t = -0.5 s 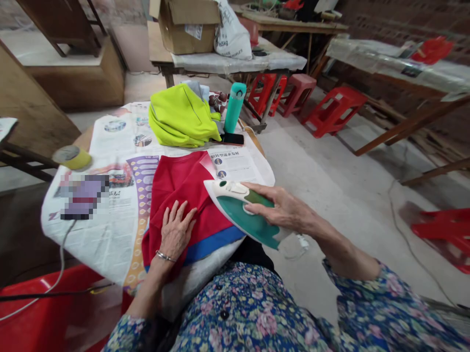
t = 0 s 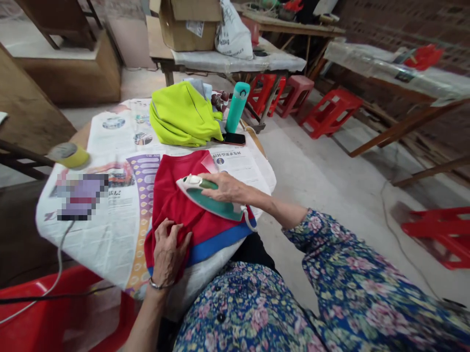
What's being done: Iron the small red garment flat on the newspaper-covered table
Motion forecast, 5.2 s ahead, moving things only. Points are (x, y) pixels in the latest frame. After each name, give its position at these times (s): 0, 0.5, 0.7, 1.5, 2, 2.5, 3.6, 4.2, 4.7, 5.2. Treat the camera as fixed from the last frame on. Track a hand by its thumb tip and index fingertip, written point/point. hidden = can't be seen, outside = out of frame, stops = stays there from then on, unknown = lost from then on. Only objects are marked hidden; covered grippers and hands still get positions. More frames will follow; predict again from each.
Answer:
teal and white iron: (211, 196) (218, 178) (200, 202) (196, 237) (233, 217) (269, 214) (221, 189) (215, 163) (190, 175) (202, 189)
left hand: (186, 232)/(183, 227) (166, 230)/(167, 227) (150, 232)/(149, 231) (125, 239)/(135, 234) (185, 213)/(183, 202) (195, 205)/(194, 195) (194, 204)/(194, 193) (196, 206)/(193, 199) stops
right hand: (202, 192)/(193, 183) (207, 172)/(202, 172) (190, 196)/(185, 192) (183, 247)/(168, 240) (230, 213)/(219, 195) (262, 204)/(254, 190) (216, 188)/(203, 174) (206, 156)/(203, 155) (181, 169)/(174, 165) unknown

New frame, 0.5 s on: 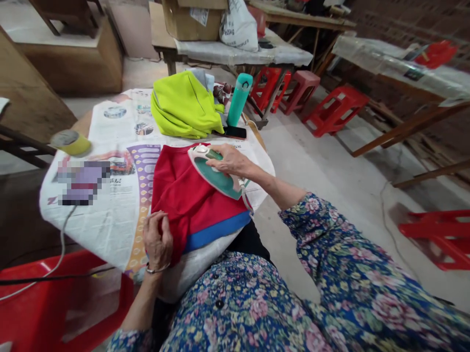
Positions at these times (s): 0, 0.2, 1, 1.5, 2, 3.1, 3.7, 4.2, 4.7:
teal and white iron: (217, 170) (199, 193) (194, 225) (230, 208) (266, 206) (220, 180) (215, 156) (189, 166) (201, 180)
left hand: (165, 219)/(166, 216) (149, 220)/(148, 219) (125, 225)/(135, 222) (184, 203)/(182, 193) (194, 197)/(193, 187) (192, 196)/(193, 185) (195, 198)/(192, 191) stops
right hand: (206, 164)/(202, 163) (189, 186)/(184, 183) (181, 234)/(166, 227) (227, 203)/(217, 186) (259, 196)/(252, 183) (214, 179)/(202, 165) (206, 148)/(202, 147) (180, 160)/(173, 156) unknown

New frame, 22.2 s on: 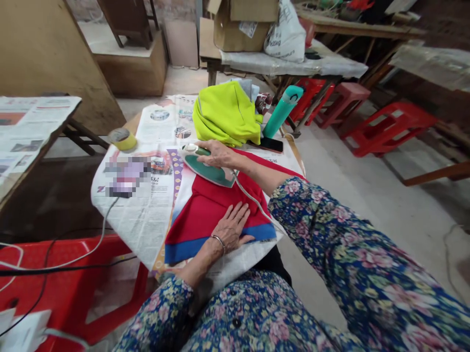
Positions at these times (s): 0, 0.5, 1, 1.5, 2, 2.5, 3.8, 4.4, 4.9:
teal and white iron: (208, 165) (204, 206) (216, 245) (254, 216) (287, 209) (270, 179) (267, 236) (257, 229) (270, 214)
red sweatshirt with blue hem: (220, 200) (225, 182) (224, 194) (224, 194) (224, 194) (224, 194) (209, 181) (215, 199) (212, 197)
left hand: (252, 236)/(250, 212) (184, 155)/(190, 166) unknown
right hand: (197, 162)/(191, 156) (190, 202)/(182, 199) (207, 255)/(185, 242) (250, 212)/(242, 189) (280, 197)/(273, 181) (264, 167)/(262, 163) (253, 229)/(244, 213) (253, 225)/(244, 202) (267, 209)/(258, 185)

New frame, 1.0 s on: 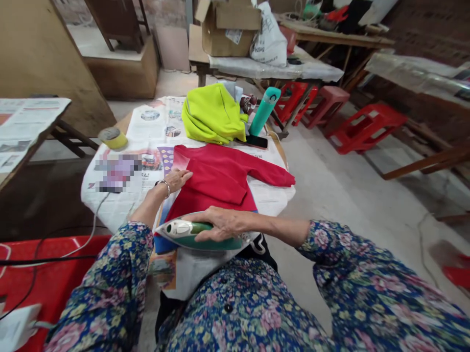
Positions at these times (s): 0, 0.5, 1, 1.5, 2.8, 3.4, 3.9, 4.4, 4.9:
teal and white iron: (203, 233) (239, 206) (269, 198) (255, 173) (251, 223) (243, 218) (253, 202) (258, 183) (224, 176)
red sweatshirt with blue hem: (211, 191) (211, 191) (211, 191) (211, 191) (200, 178) (204, 192) (202, 192) (205, 198) (207, 200)
right hand: (195, 242)/(175, 231) (236, 202)/(229, 182) (263, 187)/(257, 174) (249, 162)/(247, 159) (238, 218)/(231, 204) (239, 214)/(231, 194) (250, 198)/(242, 177) (254, 177)/(244, 159) (216, 166)/(214, 166)

